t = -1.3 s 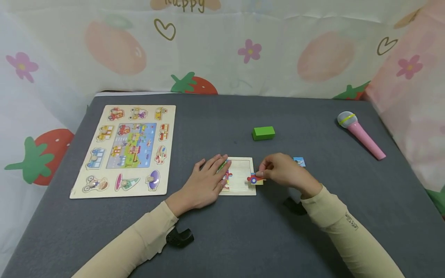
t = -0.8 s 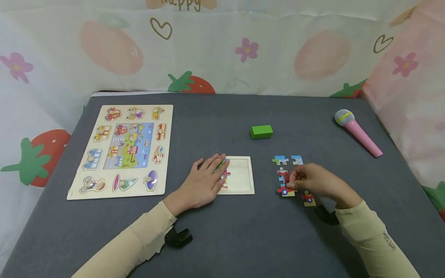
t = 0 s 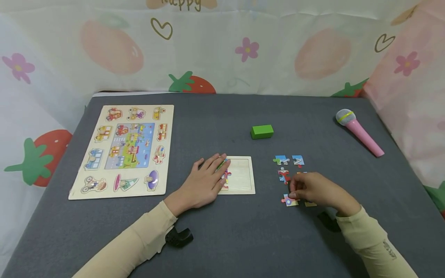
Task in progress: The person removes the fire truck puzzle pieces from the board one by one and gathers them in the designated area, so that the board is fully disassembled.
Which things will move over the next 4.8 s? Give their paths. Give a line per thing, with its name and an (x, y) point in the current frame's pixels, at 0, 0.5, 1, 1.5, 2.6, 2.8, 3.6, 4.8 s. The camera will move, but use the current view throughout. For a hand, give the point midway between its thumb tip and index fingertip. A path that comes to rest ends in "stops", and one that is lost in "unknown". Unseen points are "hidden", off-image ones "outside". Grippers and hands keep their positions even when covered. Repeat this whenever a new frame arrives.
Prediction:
blue and green corner jigsaw piece: (222, 164) (222, 164) (222, 164) (222, 164) (219, 164) (219, 164) (220, 163) (263, 162)
right hand: (285, 192) (283, 191) (269, 184) (226, 167) (221, 166) (221, 164) (222, 157) (260, 155)

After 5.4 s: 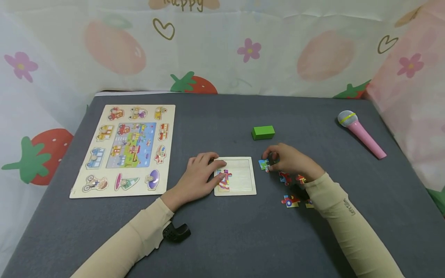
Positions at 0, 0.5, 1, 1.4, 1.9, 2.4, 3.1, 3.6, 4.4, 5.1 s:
red and white truck cab jigsaw piece: (225, 175) (225, 175) (225, 175) (223, 175) (223, 176) (223, 176) (257, 173) (268, 182) stops
right hand: (261, 162) (260, 161) (229, 171) (226, 173) (224, 170) (224, 168) (255, 165) (266, 173) (249, 176) (224, 182)

